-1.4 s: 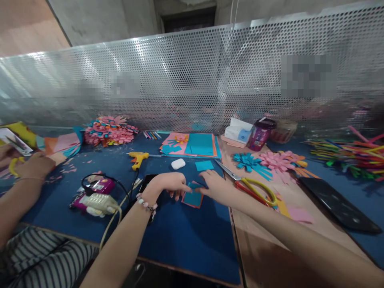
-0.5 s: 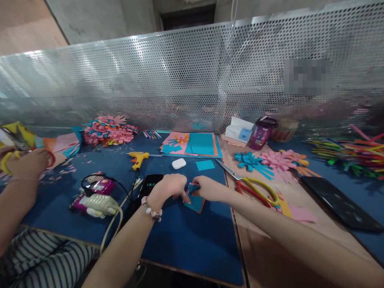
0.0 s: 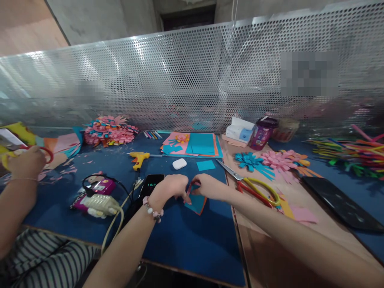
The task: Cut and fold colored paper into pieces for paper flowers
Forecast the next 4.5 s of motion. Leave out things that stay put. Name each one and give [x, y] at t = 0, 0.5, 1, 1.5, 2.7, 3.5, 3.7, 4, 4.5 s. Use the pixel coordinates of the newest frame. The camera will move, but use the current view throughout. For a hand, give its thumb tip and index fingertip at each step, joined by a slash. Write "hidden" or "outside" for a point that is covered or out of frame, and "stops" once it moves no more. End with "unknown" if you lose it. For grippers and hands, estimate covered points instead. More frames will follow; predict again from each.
stack of small colored paper squares: [196, 200] [196, 200] [195, 201] [197, 198] [203, 173] [196, 161] [196, 161] [197, 162] [201, 165]
right hand: [193, 195]/[191, 187] [197, 199]/[189, 180] [194, 200]/[192, 177] [200, 196]/[196, 175] [212, 165]/[204, 163] [210, 157]/[209, 155] [210, 157]/[210, 155] [212, 156]/[214, 152] [227, 143]/[224, 145]

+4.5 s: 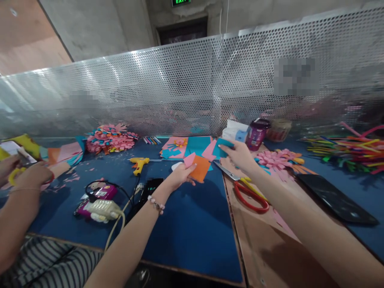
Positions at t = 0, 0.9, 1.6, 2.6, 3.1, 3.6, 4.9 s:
right hand: [221, 145]/[219, 147] [212, 154]/[214, 156] [221, 143]/[222, 146] [219, 144]/[218, 145] [222, 142]/[223, 144] [220, 144]/[220, 145] [219, 143]/[215, 148]

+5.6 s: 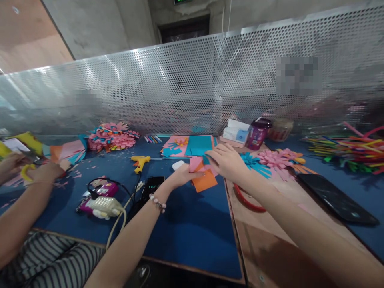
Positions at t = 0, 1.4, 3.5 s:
stack of small colored paper squares: [202, 174] [192, 158] [196, 167]
left hand: [205, 174]/[205, 171] [194, 162]/[191, 157] [201, 175]/[202, 172]
right hand: [210, 157]/[207, 155] [205, 162]/[206, 160] [203, 166]/[198, 156]

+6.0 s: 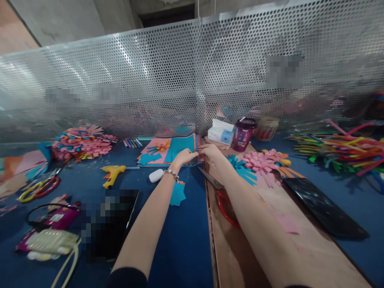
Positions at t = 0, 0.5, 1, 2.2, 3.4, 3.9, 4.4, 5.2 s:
left hand: [199, 154]/[194, 157] [198, 154]/[193, 157] [196, 154]/[194, 156] [195, 155]/[193, 158] [193, 151]/[191, 149] stops
right hand: [197, 153]/[197, 149] [198, 153]/[198, 148] [198, 153]/[196, 147] [197, 155]/[197, 156] [197, 152]/[193, 152] [192, 154]/[195, 158] stops

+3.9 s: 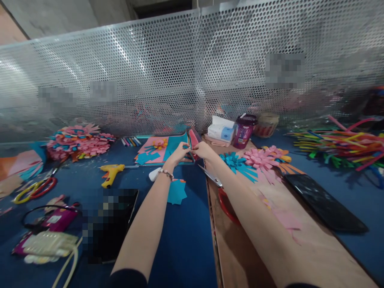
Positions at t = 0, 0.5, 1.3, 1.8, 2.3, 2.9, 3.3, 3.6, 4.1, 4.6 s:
light blue paper sheet: hidden hidden hidden hidden hidden hidden hidden hidden [198, 150] [199, 142]
left hand: [192, 149]/[190, 146] [192, 149]/[190, 146] [193, 147]/[190, 148] [190, 148]/[188, 147] [191, 146]/[191, 146] [192, 145]/[189, 146] [191, 149]/[190, 148] [193, 148]/[191, 147] [201, 149]/[193, 146] [198, 150]/[195, 144]
right hand: [191, 151]/[194, 155] [196, 153]/[195, 152] [194, 150]/[195, 154] [193, 151]/[192, 150] [196, 149]/[195, 144] [191, 149]/[194, 141] [196, 153]/[196, 152] [196, 152]/[196, 149] [199, 149]/[196, 148] [201, 145]/[200, 146]

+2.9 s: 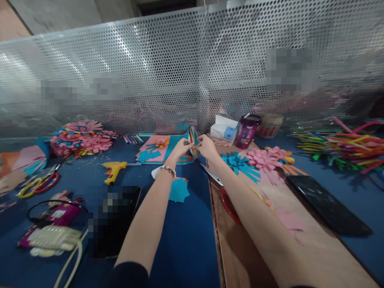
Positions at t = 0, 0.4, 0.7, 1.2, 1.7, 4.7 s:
light blue paper sheet: hidden hidden hidden [201, 149] [202, 141] [219, 123]
stack of large colored paper sheets: [178, 145] [178, 145] [178, 145] [179, 145] [179, 146] [185, 149]
left hand: [195, 144]/[192, 145] [194, 148]/[193, 147] [196, 147]/[194, 146] [204, 148]/[196, 145] [201, 149]/[198, 144] [210, 158]/[211, 143]
right hand: [194, 148]/[197, 140] [199, 152]/[199, 151] [198, 151]/[199, 149] [202, 148]/[199, 147] [204, 144]/[203, 145] [230, 117]/[227, 119]

